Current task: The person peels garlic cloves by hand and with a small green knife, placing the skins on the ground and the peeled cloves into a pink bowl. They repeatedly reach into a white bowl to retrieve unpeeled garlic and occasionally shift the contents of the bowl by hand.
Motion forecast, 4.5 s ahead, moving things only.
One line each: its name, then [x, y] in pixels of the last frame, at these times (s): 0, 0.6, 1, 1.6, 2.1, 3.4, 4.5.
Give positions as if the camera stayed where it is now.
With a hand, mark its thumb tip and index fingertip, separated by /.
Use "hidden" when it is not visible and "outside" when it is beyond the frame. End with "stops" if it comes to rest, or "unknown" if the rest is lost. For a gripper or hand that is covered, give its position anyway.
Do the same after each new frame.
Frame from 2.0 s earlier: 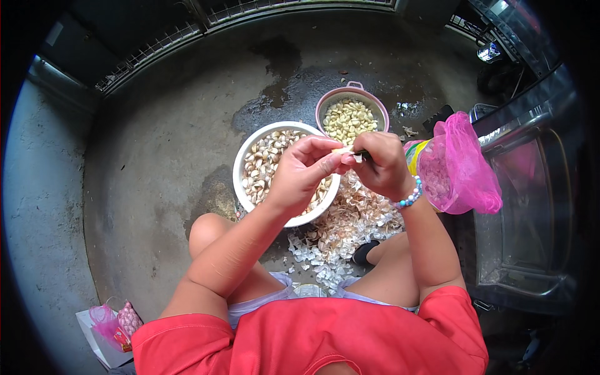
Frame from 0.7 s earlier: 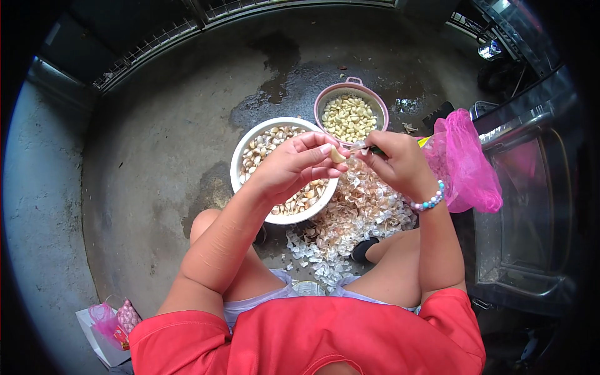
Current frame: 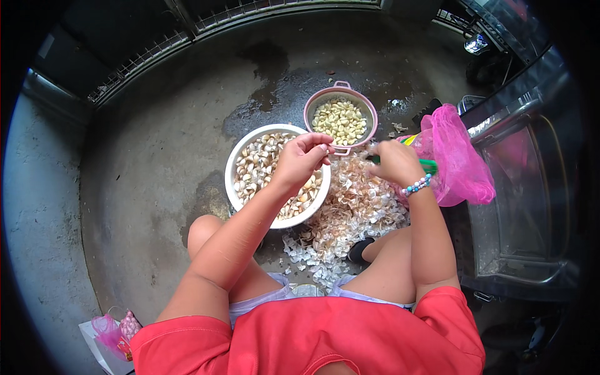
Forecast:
green utility knife: [405, 163] [351, 148] [345, 146] [373, 124] [383, 130] [332, 155] [318, 156]
garlic clove: [329, 149] [328, 135] [320, 136] hidden hidden hidden hidden
garlic clove: hidden hidden hidden hidden hidden [319, 150] [303, 151]
left hand: [327, 147]/[331, 142] [322, 134]/[316, 119] [314, 129]/[309, 115] [297, 149]/[290, 139] [292, 166]/[291, 162] [312, 148]/[320, 145] [305, 147]/[310, 144]
right hand: [370, 173]/[379, 161] [331, 142]/[331, 131] [325, 141]/[324, 123] [352, 111]/[358, 104] [379, 135]/[382, 121] [317, 173]/[328, 154] [307, 169]/[316, 151]

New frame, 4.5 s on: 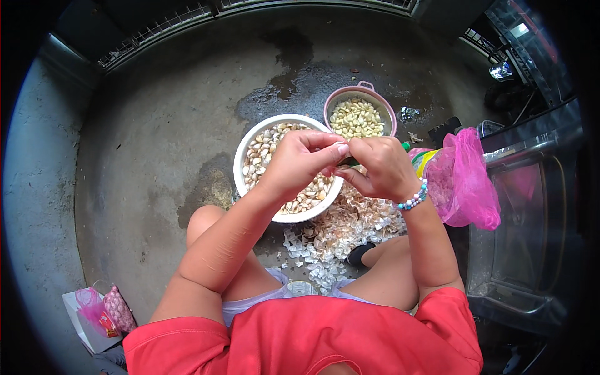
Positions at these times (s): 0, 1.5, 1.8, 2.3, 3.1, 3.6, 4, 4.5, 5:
green utility knife: [354, 160] [340, 179] [330, 190] [325, 189] [343, 177] [351, 171] [350, 174] [373, 162] [372, 163]
garlic clove: [341, 153] hidden hidden hidden [336, 167] [342, 162] [342, 162] [347, 172] [353, 156]
left hand: [345, 150]/[348, 146] [314, 143]/[322, 148] [303, 146]/[314, 150] [293, 148]/[305, 152] [336, 161]/[336, 166] [339, 160]/[338, 163] [339, 160]/[339, 163] [344, 166]/[358, 162] [344, 150]/[352, 153]
right hand: [342, 172]/[353, 155] [358, 203]/[331, 155] [349, 217]/[325, 166] [345, 218]/[321, 171] [329, 190]/[346, 168] [334, 188]/[356, 167] [332, 189]/[353, 171] [349, 172]/[369, 158] [351, 170]/[370, 157]

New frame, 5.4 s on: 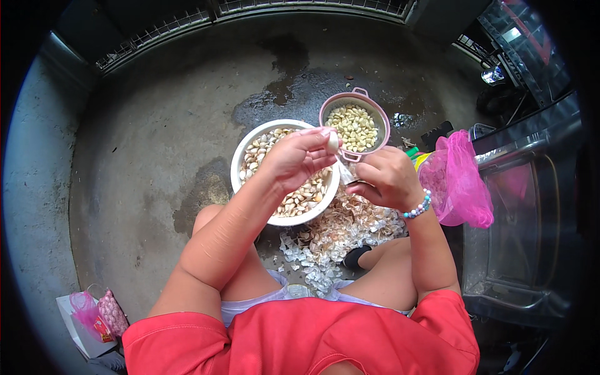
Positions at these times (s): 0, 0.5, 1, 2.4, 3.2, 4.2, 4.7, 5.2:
green utility knife: [386, 167] [404, 176] [388, 163] [369, 160] [367, 161] [368, 163] [376, 165] [382, 170]
garlic clove: [333, 142] [347, 149] [359, 150] [354, 128] [355, 127] [354, 129] [355, 142] [362, 147]
left hand: [330, 137]/[337, 135] [345, 150]/[347, 136] [357, 158]/[358, 142] [333, 116]/[340, 123] [344, 129]/[342, 122] [340, 135]/[343, 142] [334, 132]/[339, 126] [353, 154]/[358, 147]
right hand: [353, 185]/[367, 172] [390, 189]/[399, 172] [361, 165]/[365, 145] [364, 131]/[353, 120] [367, 130]/[359, 122] [364, 133]/[359, 125] [366, 139]/[354, 135] [370, 141]/[363, 145]

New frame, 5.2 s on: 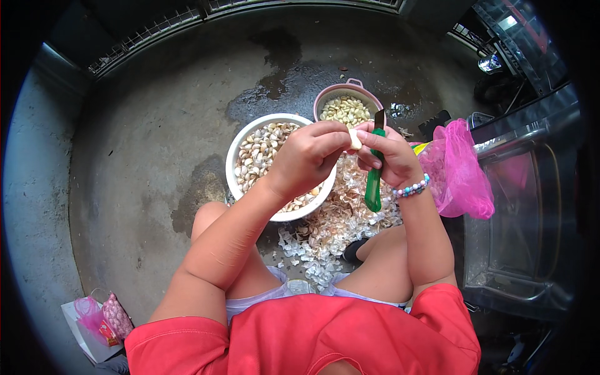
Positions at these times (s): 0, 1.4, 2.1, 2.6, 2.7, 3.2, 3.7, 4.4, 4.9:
green utility knife: [376, 161] [337, 187] [340, 147] [333, 184] [335, 182] [357, 169] [395, 185] [371, 179] [379, 175]
garlic clove: hidden hidden [318, 147] [315, 182] [315, 181] [333, 171] [323, 155] [335, 177] [329, 156]
left hand: [345, 146]/[350, 139] [312, 157]/[311, 156] [319, 149]/[323, 149] [315, 191]/[322, 187] [316, 189]/[322, 186] [328, 174]/[340, 166] [319, 157]/[331, 146] [335, 190]/[335, 170] [327, 157]/[331, 146]
right hand: [362, 132]/[356, 136] [310, 185]/[313, 179] [328, 162]/[336, 147] [324, 202]/[331, 182] [325, 201]/[332, 182] [338, 179]/[356, 162] [366, 214]/[375, 191] [350, 181]/[347, 172] [370, 153]/[367, 150]

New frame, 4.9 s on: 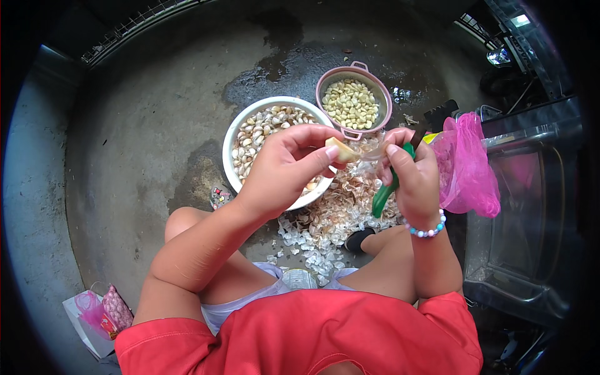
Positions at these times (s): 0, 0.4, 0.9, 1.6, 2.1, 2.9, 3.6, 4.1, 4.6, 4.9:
green utility knife: [396, 174] [392, 172] [412, 142] [380, 152] [371, 136] [358, 162] [382, 157] [398, 160] [379, 160] [377, 156]
garlic clove: [341, 151] [347, 158] [313, 134] hidden hidden hidden hidden hidden hidden hidden
garlic clove: hidden hidden hidden hidden [328, 127] [332, 167] [315, 134] [334, 147] [340, 150] [335, 144]
left hand: [339, 153]/[343, 139] [339, 155]/[348, 141] [319, 140]/[321, 122] [321, 142]/[316, 141] [325, 120]/[337, 120] [328, 174]/[340, 155] [310, 128]/[323, 124] [329, 142]/[340, 132] [342, 162]/[341, 142] [339, 154]/[336, 136]
right hand: [387, 150]/[383, 145] [364, 167]/[361, 165] [398, 144]/[396, 133] [383, 166]/[384, 149] [365, 144]/[371, 132] [339, 176]/[339, 174] [349, 181]/[362, 169] [379, 172]/[386, 158] [355, 157]/[350, 143] [353, 153]/[352, 141]

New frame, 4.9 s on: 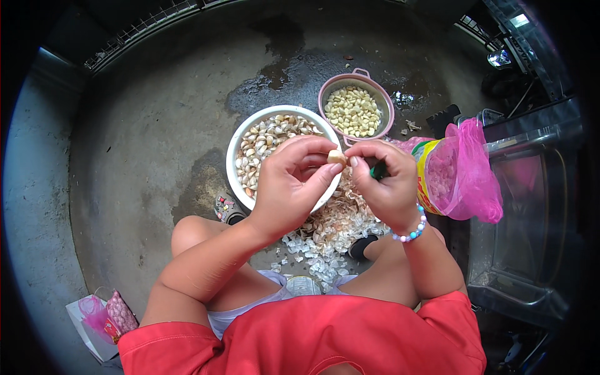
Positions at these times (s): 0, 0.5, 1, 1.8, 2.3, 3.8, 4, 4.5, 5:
green utility knife: [379, 170] [370, 177] [378, 169] [416, 187] [381, 158] [358, 168] [362, 171] [405, 174] [399, 176]
garlic clove: hidden hidden hidden hidden hidden [343, 157] [331, 144] [351, 166] [350, 170]
left hand: [341, 169]/[337, 150] [340, 176]/[334, 157] [329, 155]/[343, 151] [330, 124]/[329, 114] [320, 148]/[322, 148] [336, 152]/[347, 145] [326, 137]/[337, 136] [346, 159]/[358, 153] [346, 162]/[358, 158]
right hand: [354, 167]/[353, 155] [353, 176]/[354, 160] [356, 163]/[357, 159] [398, 181]/[397, 179] [385, 166]/[384, 156] [346, 177]/[350, 165] [357, 182]/[364, 170] [384, 209]/[393, 180] [383, 191]/[395, 177]

